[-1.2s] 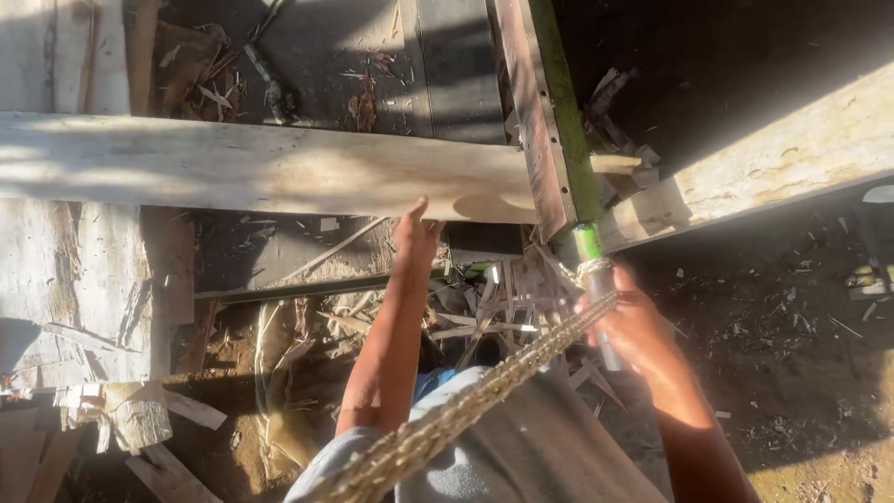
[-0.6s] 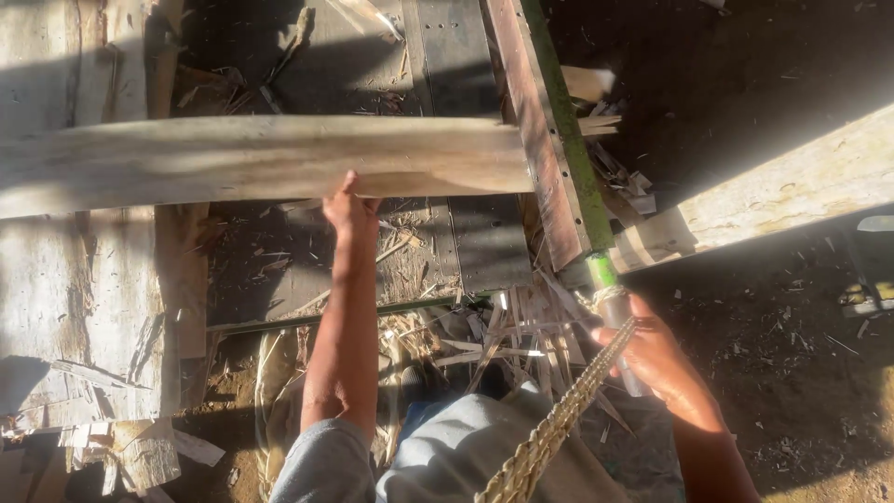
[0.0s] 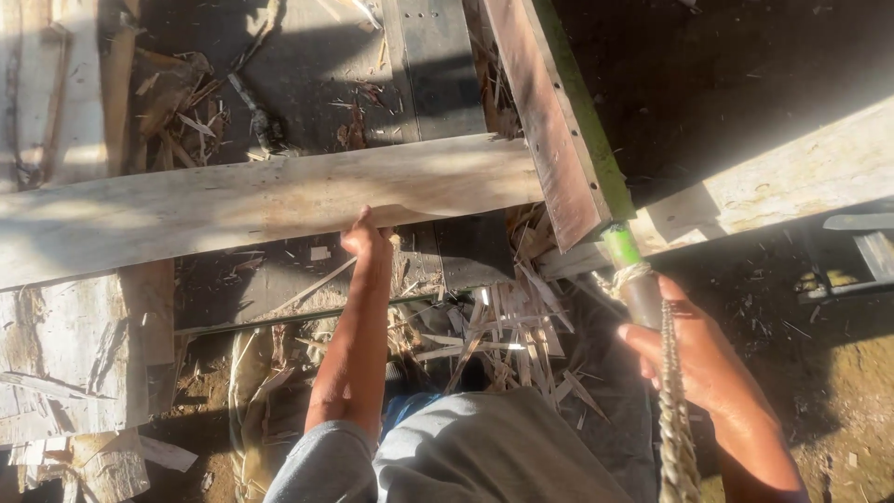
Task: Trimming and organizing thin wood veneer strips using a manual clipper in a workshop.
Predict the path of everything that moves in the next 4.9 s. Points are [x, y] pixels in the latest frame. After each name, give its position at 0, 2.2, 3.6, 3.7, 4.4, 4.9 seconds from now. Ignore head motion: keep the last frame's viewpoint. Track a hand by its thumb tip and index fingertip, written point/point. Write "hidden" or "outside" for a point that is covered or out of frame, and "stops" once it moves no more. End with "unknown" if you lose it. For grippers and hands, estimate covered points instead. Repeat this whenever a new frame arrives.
long pale veneer strip: [272, 200] outside outside stops
left hand: [366, 206]/[362, 210] outside [176, 441]/[183, 435] [174, 435]/[183, 428] [136, 424]/[121, 413] [124, 397]/[133, 384]

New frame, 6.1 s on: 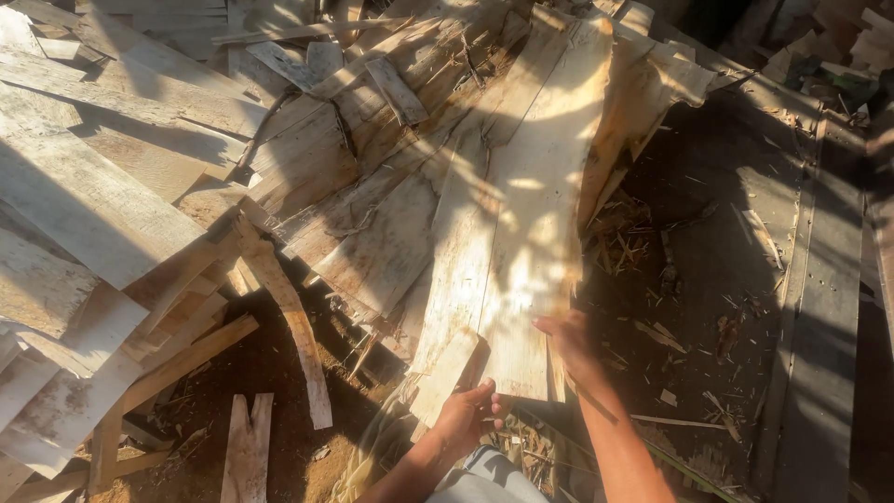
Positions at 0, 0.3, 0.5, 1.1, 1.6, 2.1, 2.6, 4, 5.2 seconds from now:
green clipper blade lever with metal handle: [883, 265] [883, 265] [883, 265] [883, 265] [883, 265] [883, 265] [883, 265] [883, 265] outside
wide veneer sheet with rough edge: [545, 210] [534, 219] [538, 227] [584, 260] [662, 296] [664, 318] [680, 363] [763, 417] outside
narrow split veneer strip: [461, 245] [448, 256] [460, 259] [512, 273] [581, 304] [576, 345] [559, 351] [431, 352] [431, 352]
small rectangular veneer scrap: [447, 374] [403, 382] hidden hidden hidden hidden hidden hidden hidden
left hand: [489, 382]/[494, 393] [520, 401]/[522, 412] [517, 461]/[518, 457] [561, 360]/[539, 335] [614, 356]/[598, 320] [558, 398]/[544, 367] [519, 368]/[523, 370] [609, 476]/[600, 481] outside
right hand: [535, 321]/[548, 318] [554, 327]/[560, 327] [570, 352]/[576, 359] [633, 395]/[639, 374] [690, 449]/[700, 435] [659, 476]/[665, 471] [667, 492]/[671, 490] outside/[700, 498] outside

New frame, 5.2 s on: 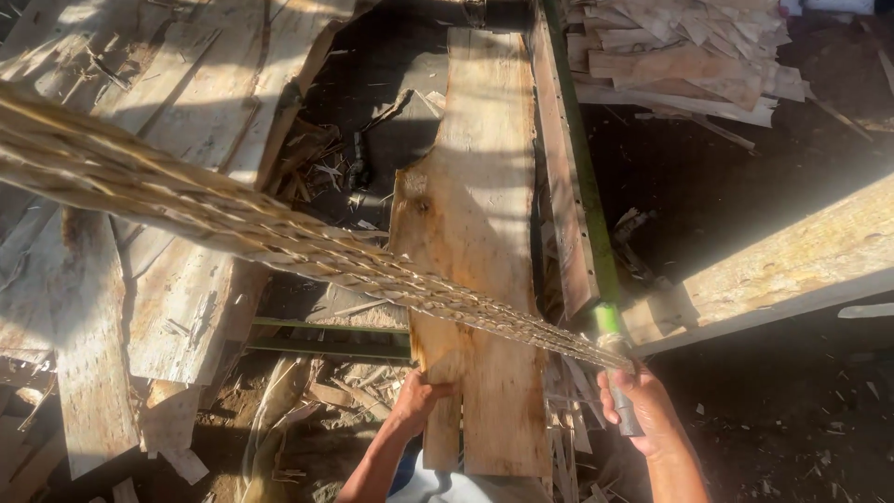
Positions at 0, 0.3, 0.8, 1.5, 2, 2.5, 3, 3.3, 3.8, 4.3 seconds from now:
green clipper blade lever with metal handle: [573, 175] [576, 159] [567, 155] [565, 185] [569, 183] [566, 214] [536, 174] stops
wide veneer sheet with rough edge: [475, 251] [477, 237] [489, 210] [483, 211] [478, 211] [446, 242] [431, 243] [425, 237] [433, 242] [471, 245]
left hand: [455, 391]/[457, 375] [452, 381]/[455, 364] [470, 338]/[468, 327] [479, 304]/[471, 293] [464, 313]/[461, 299] [392, 353]/[411, 348] [387, 351]/[408, 361] [399, 358]/[411, 365] [395, 370]/[388, 366] [450, 363]/[445, 344]
right hand: [630, 369]/[609, 356] [616, 368]/[614, 350] [601, 372]/[608, 351] [595, 379]/[604, 368] [584, 389]/[590, 380] [592, 376]/[572, 366] [504, 418]/[501, 425] [558, 458]/[569, 477] [473, 366]/[484, 350] [481, 331]/[496, 297]

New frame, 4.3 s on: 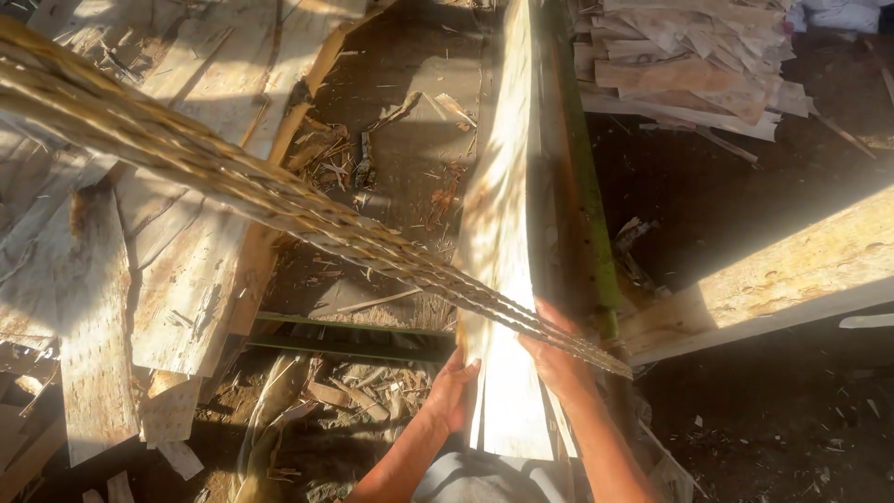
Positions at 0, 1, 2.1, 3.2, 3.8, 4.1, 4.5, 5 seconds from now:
green clipper blade lever with metal handle: [576, 175] [576, 175] [570, 176] [568, 201] [578, 219] [577, 204] [578, 177] [578, 177]
wide veneer sheet with rough edge: [506, 245] [489, 234] [509, 236] [507, 213] [479, 236] [465, 250] [472, 246] [434, 248]
left hand: [479, 361]/[472, 342] [452, 367]/[452, 342] [488, 357]/[486, 334] [486, 294]/[480, 274] [442, 328]/[441, 308] [426, 366]/[427, 355] [442, 332]/[445, 333] [432, 324]/[421, 299]
right hand: [518, 331]/[532, 297] [625, 376]/[598, 370] [584, 384]/[591, 364] [571, 388]/[585, 368] [589, 379]/[594, 376] [619, 380]/[594, 374] [513, 437]/[516, 410] [503, 432]/[499, 409]

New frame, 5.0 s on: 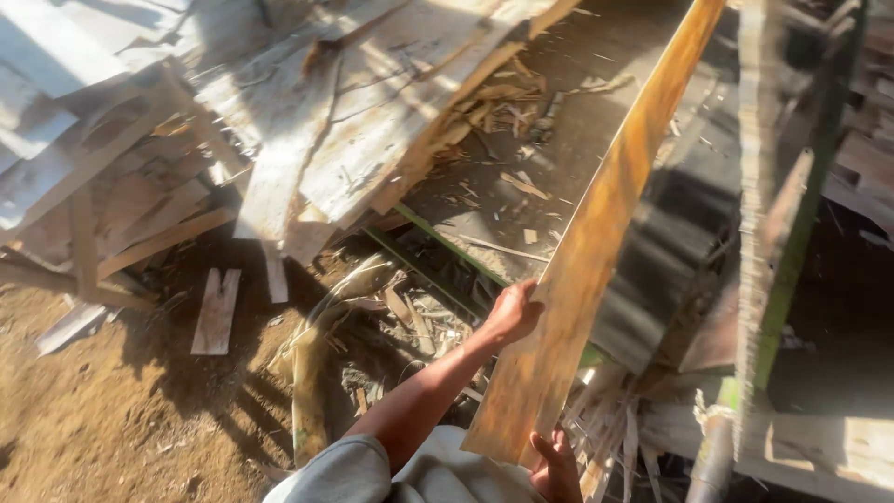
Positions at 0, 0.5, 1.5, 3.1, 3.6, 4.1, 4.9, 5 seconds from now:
green clipper blade lever with metal handle: [775, 251] [775, 251] [775, 251] [775, 251] [775, 251] [775, 251] [775, 251] [763, 277]
wide veneer sheet with rough edge: [594, 245] [395, 151] outside hidden hidden hidden hidden hidden
veneer offcut with dark knot: hidden hidden hidden [691, 332] [781, 333] [769, 211] [471, 197] [497, 209]
left hand: [535, 307]/[537, 281] [371, 241]/[371, 217] [410, 286]/[418, 283] unknown
right hand: [536, 434]/[538, 413] [483, 359]/[487, 332] [409, 346]/[401, 342] [608, 380]/[611, 371] [754, 402]/[748, 392] [768, 437]/[766, 435] [721, 452]/[717, 432] [707, 466]/[703, 436]

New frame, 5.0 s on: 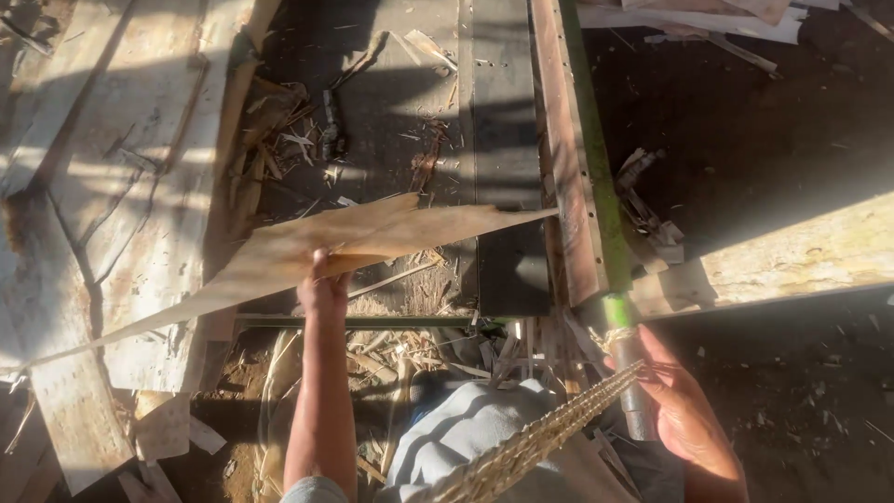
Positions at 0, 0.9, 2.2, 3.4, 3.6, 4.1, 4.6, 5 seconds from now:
green clipper blade lever with metal handle: [580, 154] [596, 170] [576, 181] [593, 177] [586, 175] [571, 172] [552, 168] [561, 117]
veneer offcut with dark knot: [335, 240] [463, 223] [459, 271] [490, 209] [492, 209] [449, 214] [441, 283] [275, 302]
left hand: [319, 253]/[327, 249] [459, 224]/[455, 221] [434, 346]/[436, 343] [428, 208]/[420, 196] [432, 208]/[423, 196] [407, 245]/[407, 244] [416, 346]/[414, 331] [308, 382]/[312, 373]
right hand: [644, 373]/[632, 329] [625, 383]/[643, 324] [589, 374]/[602, 354] [623, 376]/[635, 355] [617, 366]/[622, 353] [591, 375]/[600, 368] [596, 338]/[605, 334] [641, 318]/[610, 317]

